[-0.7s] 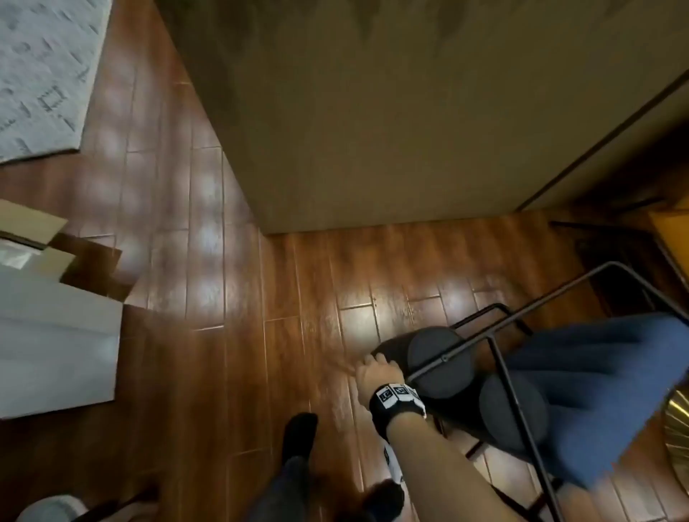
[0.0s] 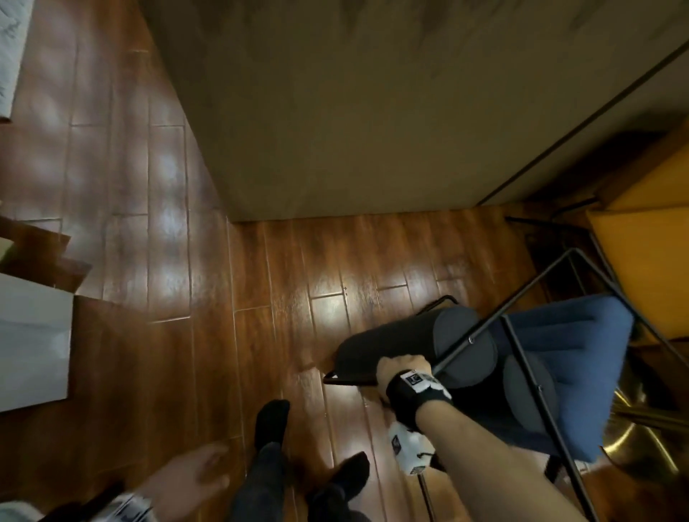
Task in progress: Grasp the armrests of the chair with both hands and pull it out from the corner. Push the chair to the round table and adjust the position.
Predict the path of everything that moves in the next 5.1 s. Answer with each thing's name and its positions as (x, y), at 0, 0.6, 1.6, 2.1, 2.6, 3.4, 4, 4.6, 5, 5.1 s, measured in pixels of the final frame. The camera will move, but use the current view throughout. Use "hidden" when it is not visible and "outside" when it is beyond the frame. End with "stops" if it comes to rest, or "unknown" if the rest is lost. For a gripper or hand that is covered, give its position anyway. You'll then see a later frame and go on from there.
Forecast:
blue-seat armchair with black metal frame and grey bolster backrest: hidden (594, 446) outside outside hidden hidden hidden outside outside outside

